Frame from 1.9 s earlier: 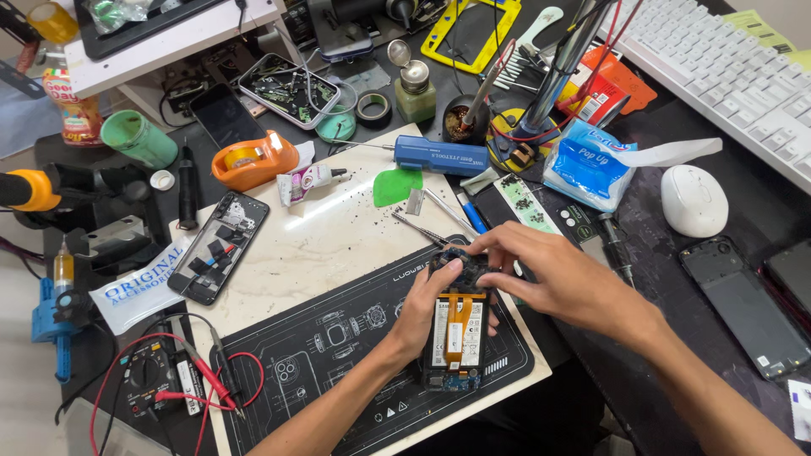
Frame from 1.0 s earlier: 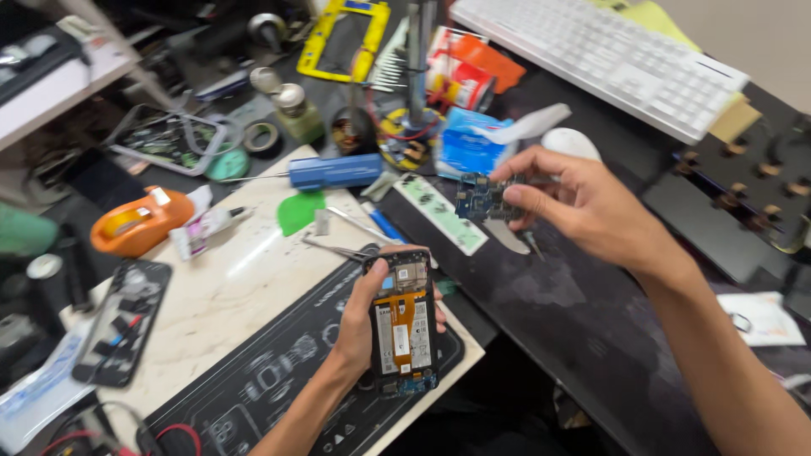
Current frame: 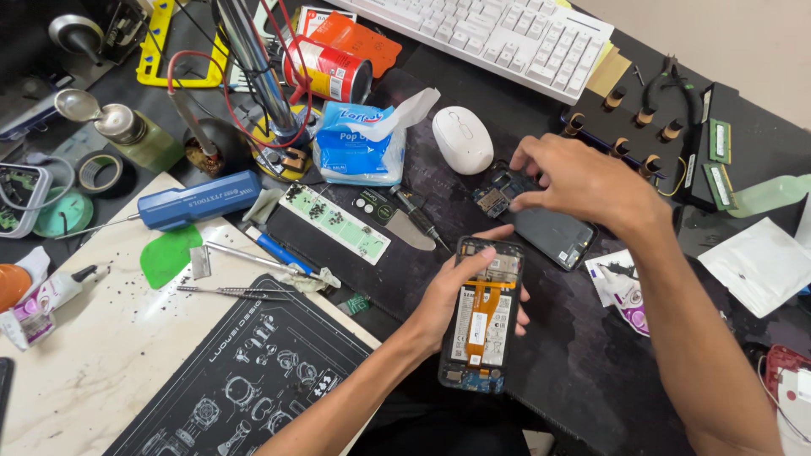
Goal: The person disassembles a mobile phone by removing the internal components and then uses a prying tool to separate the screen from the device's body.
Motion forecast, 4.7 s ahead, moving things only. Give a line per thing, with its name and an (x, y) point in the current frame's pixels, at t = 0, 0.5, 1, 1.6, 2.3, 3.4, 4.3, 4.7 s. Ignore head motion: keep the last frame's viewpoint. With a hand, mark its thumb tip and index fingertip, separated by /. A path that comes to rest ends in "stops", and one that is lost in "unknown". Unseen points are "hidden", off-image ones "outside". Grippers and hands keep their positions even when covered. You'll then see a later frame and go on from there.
opened smartphone with battery and screen: (482, 315) (483, 324) (481, 322) (482, 322) (481, 322) (407, 292) (196, 344) (198, 332)
small blue charging circuit board: (479, 379) (471, 383) (473, 384) (473, 384) (473, 384) (424, 364) (259, 386) (259, 369)
left hand: (488, 249)/(512, 227) (508, 275)/(527, 241) (499, 265)/(523, 237) (501, 266)/(527, 240) (498, 262)/(528, 243) (351, 206)/(433, 196) (57, 304)/(180, 293) (60, 305)/(174, 286)
right hand: (516, 207)/(524, 168) (491, 218)/(507, 156) (497, 212)/(512, 160) (492, 213)/(506, 164) (509, 203)/(516, 167) (479, 175)/(479, 167) (283, 383)/(256, 368) (297, 369)/(261, 351)

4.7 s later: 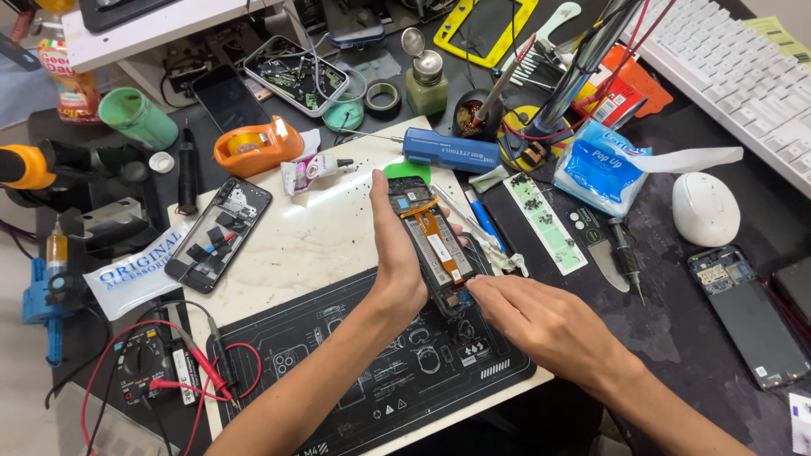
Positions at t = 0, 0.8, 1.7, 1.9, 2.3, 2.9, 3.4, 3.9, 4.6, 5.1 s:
opened smartphone with battery and screen: (432, 244) (436, 238) (438, 238) (433, 235) (423, 227) (377, 188) (415, 197) (452, 227) (464, 242) (480, 228)
small blue charging circuit board: (461, 298) (469, 292) (469, 303) (463, 300) (455, 287) (408, 217) (435, 262) (458, 301) (468, 313) (483, 300)
silver craft knife: (466, 219) (466, 219) (466, 219) (466, 219) (466, 219) (466, 219) (518, 201) (635, 247) (601, 310) (609, 260)
left hand: (371, 174)/(432, 202) (371, 165)/(446, 196) (372, 159)/(461, 194) (365, 157)/(447, 163) (386, 170)/(438, 173) (341, 151)/(383, 151) (418, 211)/(441, 183) (456, 238)/(473, 208) (466, 249)/(484, 217) (482, 256)/(475, 186)
right hand: (491, 315)/(478, 285) (522, 275)/(521, 258) (500, 328)/(505, 275) (555, 259)/(553, 238) (622, 242)/(618, 233) (491, 238)/(496, 230) (527, 226)/(532, 224) (570, 284)/(584, 253) (528, 322)/(539, 300) (544, 285)/(559, 260)

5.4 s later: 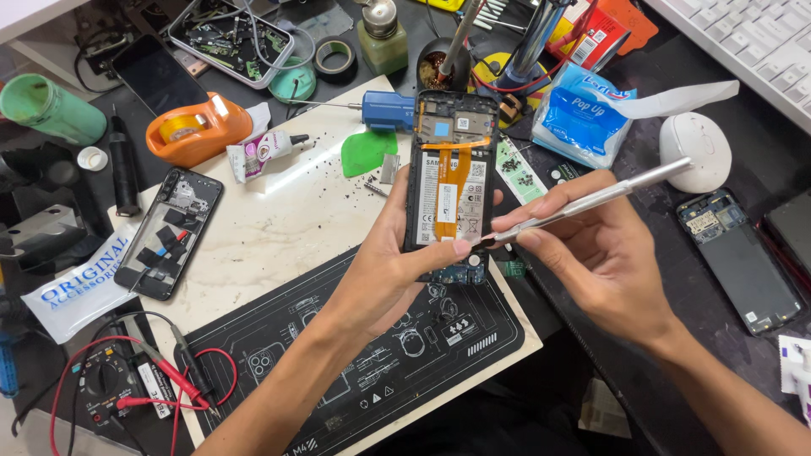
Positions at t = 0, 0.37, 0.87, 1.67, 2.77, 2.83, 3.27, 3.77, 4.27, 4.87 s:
opened smartphone with battery and screen: (451, 187) (432, 175) (425, 172) (417, 169) (416, 167) (416, 168) (422, 171) (435, 173) (495, 152) (573, 136)
small blue charging circuit board: (456, 271) (452, 258) (448, 252) (439, 241) (443, 240) (443, 241) (447, 243) (464, 247) (548, 237) (601, 219)
silver craft knife: (588, 203) (605, 245) (590, 243) (556, 198) (581, 210) (577, 215) (580, 191) (519, 217) (620, 192) (704, 183)
left hand: (468, 248)/(450, 156) (455, 231)/(424, 141) (450, 222)/(418, 139) (438, 213)/(414, 136) (442, 217)/(409, 137) (442, 216)/(409, 137) (449, 220)/(415, 136) (464, 225)/(425, 139) (523, 218)/(495, 136) (593, 200)/(563, 112)
right hand: (532, 239)/(545, 208) (531, 265)/(552, 234) (519, 257)/(542, 230) (527, 219)/(541, 201) (522, 230)/(537, 208) (520, 232)/(533, 210) (531, 215)/(540, 194) (489, 254)/(487, 234) (541, 236)/(543, 233) (610, 218)/(612, 215)

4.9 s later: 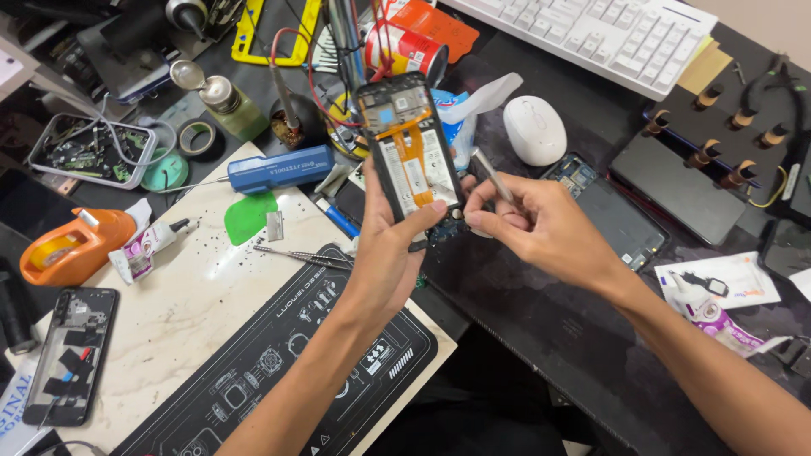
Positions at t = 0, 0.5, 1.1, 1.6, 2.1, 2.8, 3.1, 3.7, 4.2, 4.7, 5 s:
opened smartphone with battery and screen: (411, 158) (411, 168) (415, 165) (416, 169) (438, 184) (414, 184) (359, 221) (263, 319) (252, 322) (252, 334) (261, 331)
small blue charging circuit board: (444, 231) (452, 233) hidden hidden hidden hidden hidden (585, 200) stops
silver craft knife: (497, 181) (481, 183) (466, 244) (483, 247) (591, 179) (512, 170) (510, 165) (498, 200) stops
left hand: (444, 211)/(399, 138) (442, 211)/(395, 138) (443, 215)/(400, 141) (445, 216)/(401, 146) (462, 237)/(426, 158) (432, 217)/(405, 154) (376, 254)/(350, 190) (283, 349)/(253, 290) (269, 348)/(246, 290) (242, 338)/(245, 302) (259, 340)/(257, 298)
right hand: (471, 220)/(475, 216) (476, 218)/(469, 218) (457, 262)/(453, 227) (478, 254)/(467, 237) (594, 197)/(595, 195) (521, 192)/(524, 174) (507, 199)/(531, 199) (407, 412)/(423, 396) outside (284, 294)/(287, 277) (286, 340)/(289, 310)

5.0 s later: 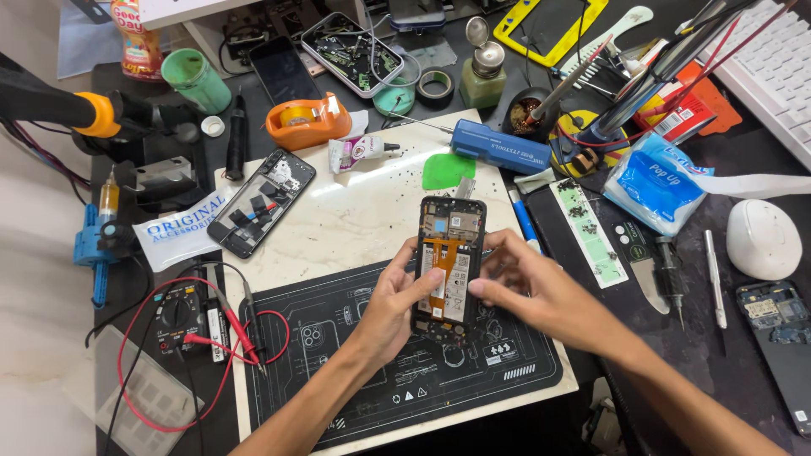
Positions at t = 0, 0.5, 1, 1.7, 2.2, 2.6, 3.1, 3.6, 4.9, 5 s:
opened smartphone with battery and screen: (447, 270) (395, 284) (387, 271) (404, 268) (425, 269) (445, 280) (458, 297) (451, 285) (449, 304) (446, 299)
flat metal prying tool with black handle: (641, 266) (641, 266) (641, 266) (641, 266) (641, 266) (641, 266) (641, 266) (637, 236) (597, 229) (572, 237)
left hand: (440, 276)/(440, 240) (388, 263)/(422, 230) (373, 243)/(413, 249) (368, 245)/(403, 220) (389, 252)/(399, 191) (395, 233)/(405, 236) (423, 244)/(430, 232) (550, 279)/(553, 265) (439, 262)/(438, 240) (410, 253)/(403, 229)
right hand: (472, 290)/(477, 266) (432, 357)/(411, 296) (426, 297)/(416, 282) (448, 246)/(446, 230) (469, 308)/(456, 283) (479, 304)/(471, 288) (487, 302)/(479, 277) (658, 260)/(663, 240) (632, 259)/(630, 240) (581, 266)/(584, 254)

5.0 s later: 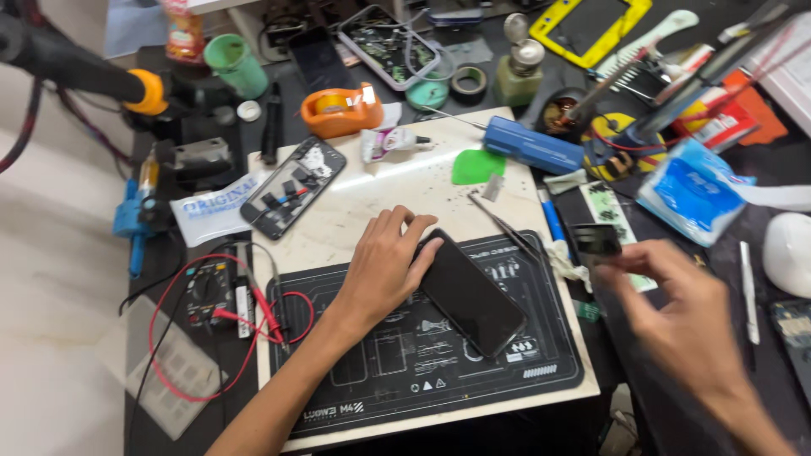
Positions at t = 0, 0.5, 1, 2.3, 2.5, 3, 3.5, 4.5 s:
opened smartphone with battery and screen: (469, 293) (460, 290) (458, 292) (463, 295) (465, 296) (455, 286) (452, 284) (443, 273)
flat metal prying tool with black handle: (598, 244) (498, 221) (554, 261) (533, 313) (532, 310) (493, 341) (487, 364) (553, 343)
left hand: (437, 244)/(432, 220) (428, 249)/(413, 239) (427, 248)/(416, 242) (429, 251)/(419, 246) (448, 262)/(439, 255) (433, 259)/(417, 243) (422, 241)/(427, 241) (395, 193)/(445, 213)
right hand: (609, 271)/(614, 259) (516, 238)/(503, 259) (515, 277)/(517, 272) (491, 289)/(478, 271) (491, 287)/(480, 271) (492, 323)/(457, 285) (484, 344)/(453, 300) (520, 299)/(502, 258)

